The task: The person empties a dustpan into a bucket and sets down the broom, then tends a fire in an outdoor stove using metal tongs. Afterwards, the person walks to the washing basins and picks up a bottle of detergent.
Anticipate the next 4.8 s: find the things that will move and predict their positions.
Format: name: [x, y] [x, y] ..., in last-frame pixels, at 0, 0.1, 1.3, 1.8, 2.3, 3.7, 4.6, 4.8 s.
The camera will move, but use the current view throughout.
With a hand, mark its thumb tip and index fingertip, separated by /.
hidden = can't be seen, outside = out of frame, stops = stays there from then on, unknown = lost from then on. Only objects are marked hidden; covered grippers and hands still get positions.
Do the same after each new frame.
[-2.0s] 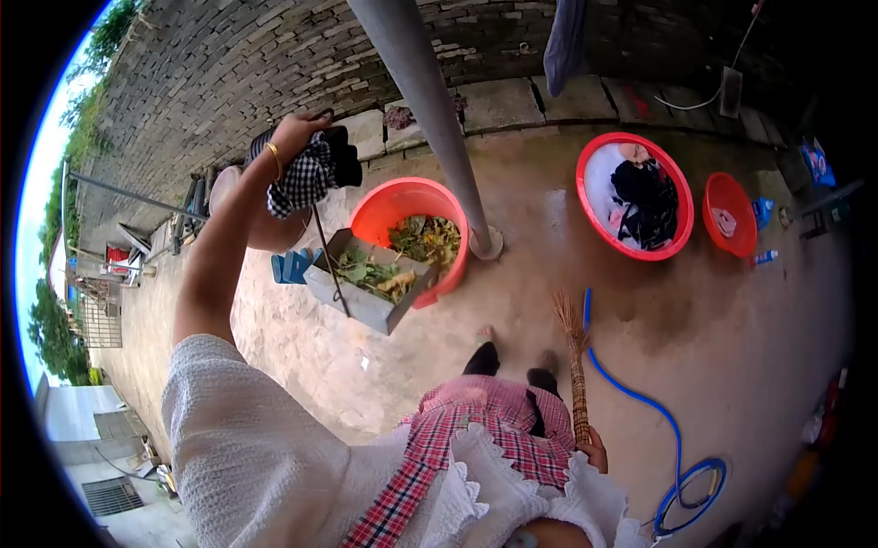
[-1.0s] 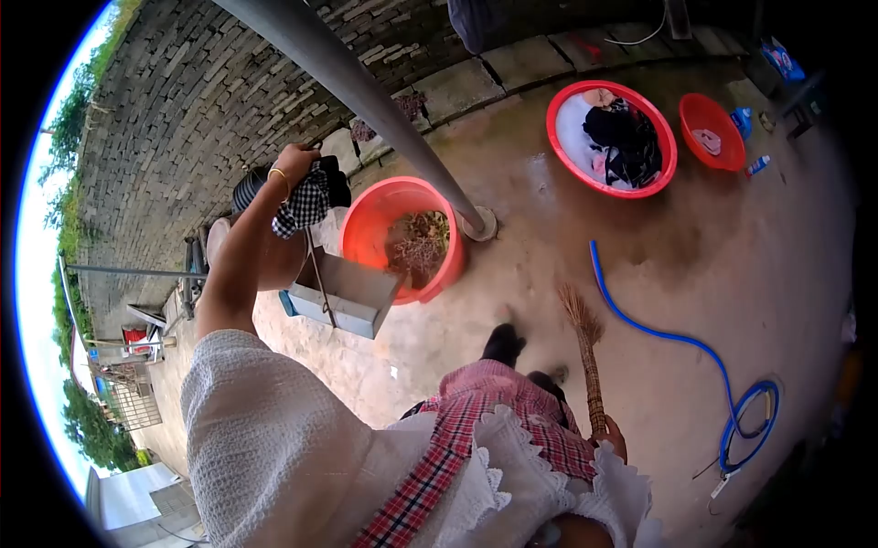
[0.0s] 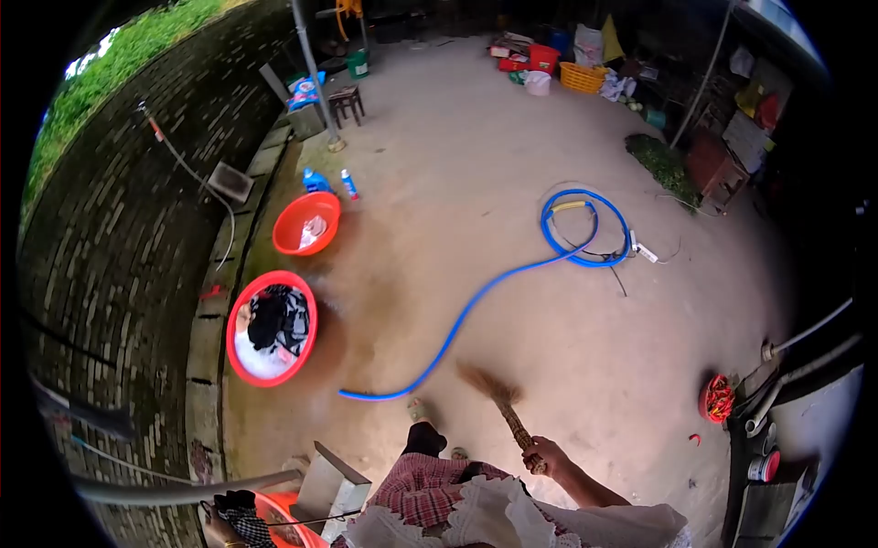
gray metal dustpan: [329, 496] [335, 478] [356, 195] [365, 138] [382, 95] [369, 79] [351, 91] [352, 93]
straw broom: [505, 408] [512, 404] [505, 175] [501, 130] [466, 105] [401, 72] [365, 78] [362, 76]
black-and-white checkered sleeve cover: [241, 519] [249, 496] [328, 142] [358, 85] [372, 56] [359, 52] [343, 66] [344, 68]
left hand: [210, 512]/[209, 506] [213, 485]/[212, 480] [316, 126]/[313, 132] [354, 78]/[351, 81] [366, 50]/[364, 53] [360, 49]/[358, 51] [341, 64]/[341, 66] [339, 67]/[338, 69]
right hand: [524, 454]/[528, 447] [529, 441]/[532, 436] [493, 116]/[495, 119] [474, 78]/[476, 79] [458, 57]/[459, 57] [392, 35]/[393, 38] [358, 43]/[359, 43] [356, 42]/[357, 43]

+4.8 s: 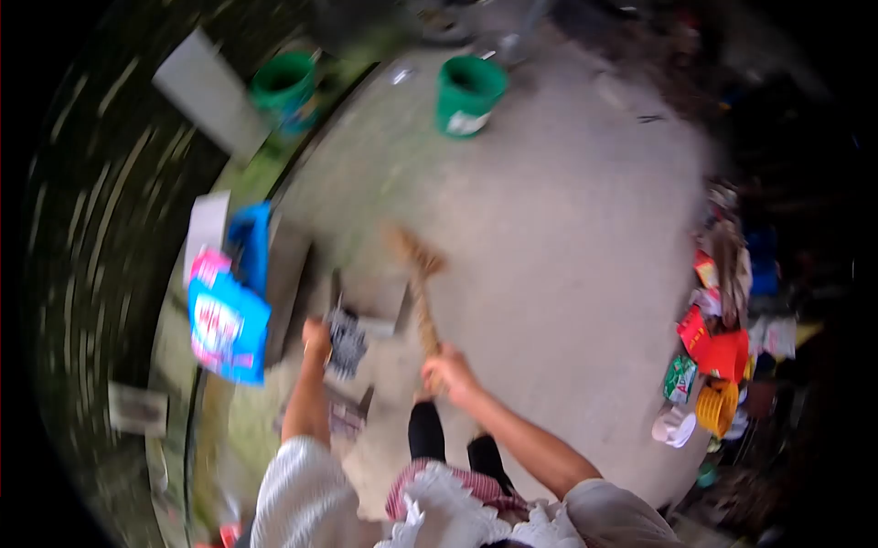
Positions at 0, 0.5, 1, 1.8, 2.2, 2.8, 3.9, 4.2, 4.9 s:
straw broom: [420, 290] [383, 303] stops
black-and-white checkered sleeve cover: [344, 342] [321, 376] [334, 358] [294, 439] [321, 429] [322, 423] [349, 492] outside outside
left hand: [326, 323]/[321, 320] [290, 368]/[297, 370] [336, 330]/[324, 331] [275, 424]/[275, 426] [299, 430]/[284, 429] [328, 436]/[307, 437] [348, 514]/[339, 501] outside outside
right hand: [424, 366]/[429, 355] [411, 401]/[409, 393] [507, 416]/[506, 409] [509, 434]/[508, 429] [512, 427]/[509, 420] [554, 410]/[551, 403] [388, 495]/[379, 477] [404, 538]/[407, 541] outside

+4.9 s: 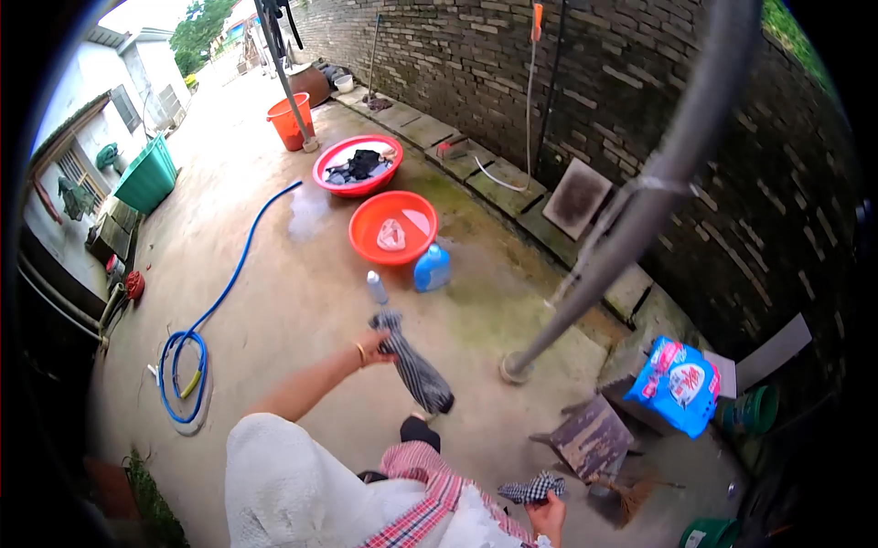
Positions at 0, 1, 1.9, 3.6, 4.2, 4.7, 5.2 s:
black-and-white checkered sleeve cover: [532, 489] [474, 509] hidden hidden hidden hidden hidden
left hand: [388, 328]/[390, 330] [472, 476]/[474, 466] unknown
right hand: [552, 491]/[545, 483] [490, 536]/[495, 521] unknown

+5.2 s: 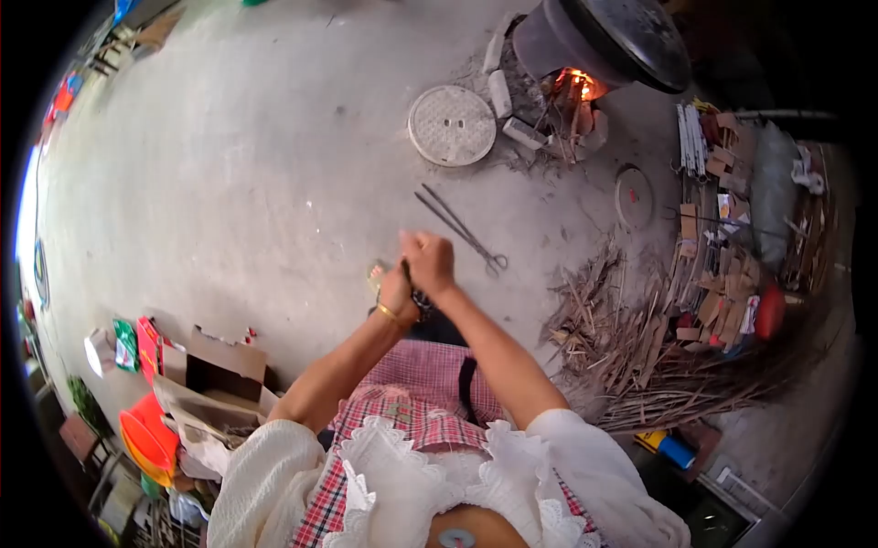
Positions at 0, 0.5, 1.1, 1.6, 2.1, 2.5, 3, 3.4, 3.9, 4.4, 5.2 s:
black-and-white checkered sleeve cover: [418, 301] [434, 288] [448, 297] [445, 296] [446, 299] [452, 303] [452, 295] [409, 334] [442, 318] [507, 292] [489, 330]
long metal fire tongs: [462, 230] [462, 230] [455, 227] [457, 227] [450, 225] [447, 233] [444, 241] [485, 217] [595, 135] [593, 124] [577, 106]
long firewood stick: [576, 121] [576, 121] [576, 121] [576, 121] [576, 121] [576, 121] [576, 121] [576, 121] [576, 121] [576, 121] [586, 106]
left hand: [410, 259]/[421, 259] [416, 272]/[427, 270] [433, 294]/[441, 297] [433, 293]/[442, 292] [435, 300]/[436, 299] [451, 302]/[443, 290] [448, 288]/[449, 277] [407, 325]/[406, 316] [436, 310]/[431, 302] [498, 284]/[494, 279] [464, 330]/[461, 326]
right hand: [403, 235]/[416, 252] [420, 252]/[427, 259] [492, 259]/[493, 254] [491, 271]/[493, 273] [480, 257]/[484, 250] [467, 279]/[472, 278] [452, 287]/[451, 287] [494, 274]/[499, 276] [598, 165]/[603, 175] [599, 162]/[603, 168] [585, 128]/[591, 137]

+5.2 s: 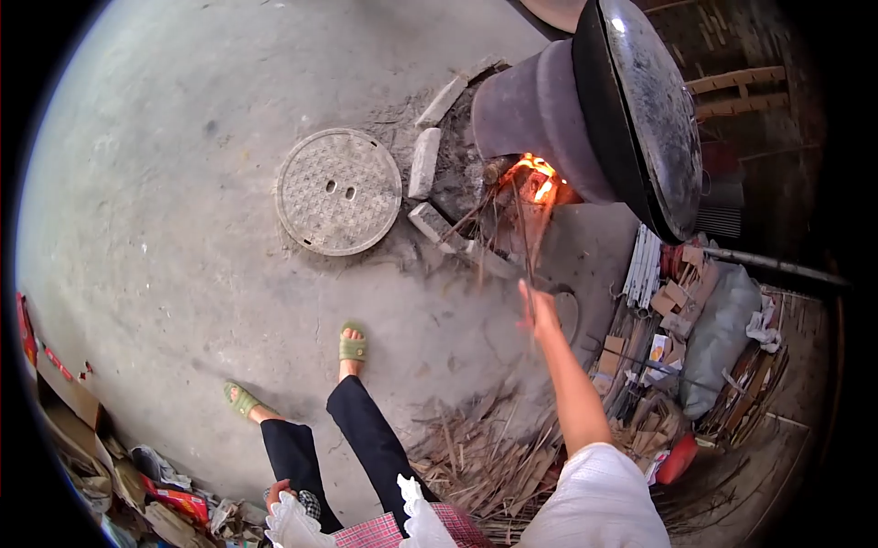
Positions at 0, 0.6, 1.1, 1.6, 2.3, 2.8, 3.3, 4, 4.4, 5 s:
black-and-white checkered sleeve cover: [305, 504] [328, 502] [304, 514] hidden hidden hidden hidden hidden hidden hidden
long metal fire tongs: [525, 247] [539, 255] [485, 282] [531, 245] [533, 227] [490, 281] [511, 293] [512, 328] [518, 258] [537, 223]
left hand: [274, 496]/[270, 489] [313, 492]/[307, 481] [297, 505]/[291, 495] [321, 489]/[315, 479] [308, 488]/[302, 478] [299, 496]/[296, 486] [305, 496]/[304, 488] unknown
right hand: [523, 283]/[527, 299] [537, 304]/[540, 317] [490, 327]/[496, 340] [534, 292]/[539, 306] [525, 259]/[528, 275] [502, 344]/[502, 350] [518, 356]/[516, 362] [517, 413]/[520, 412] [530, 325]/[529, 328] [539, 270]/[539, 276]

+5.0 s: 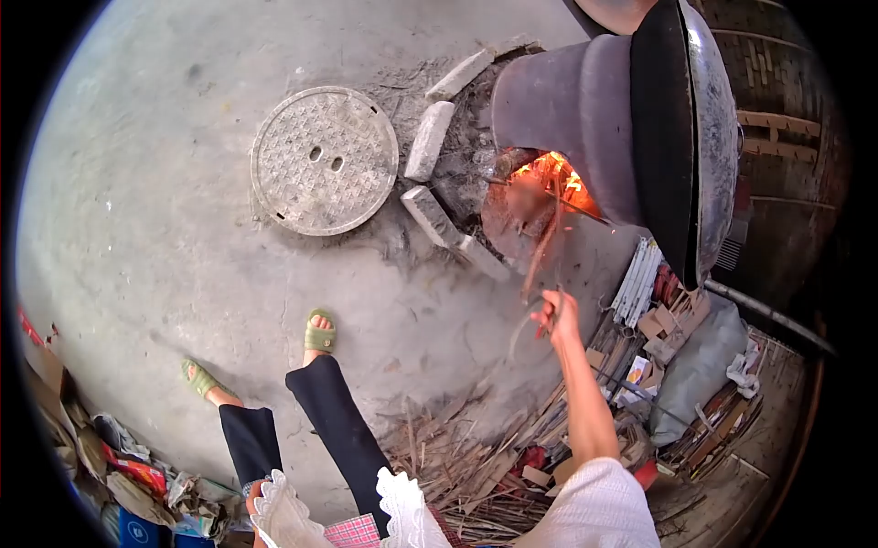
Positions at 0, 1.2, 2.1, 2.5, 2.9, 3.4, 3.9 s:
long metal fire tongs: [558, 247] [492, 293] [504, 256] [534, 274] [504, 341] [502, 257] [545, 240]
left hand: [284, 492]/[275, 481] [234, 511]/[233, 504] [243, 506]/[237, 497] [268, 505]/[264, 494] [264, 519]/[260, 508] [272, 512]/[268, 501] [269, 504]/[266, 495]
right hand: [546, 297]/[545, 305] [486, 345]/[485, 354] [511, 307]/[504, 322] [534, 338]/[537, 350] [511, 406]/[493, 414] [500, 310]/[501, 323] [544, 277]/[535, 291]

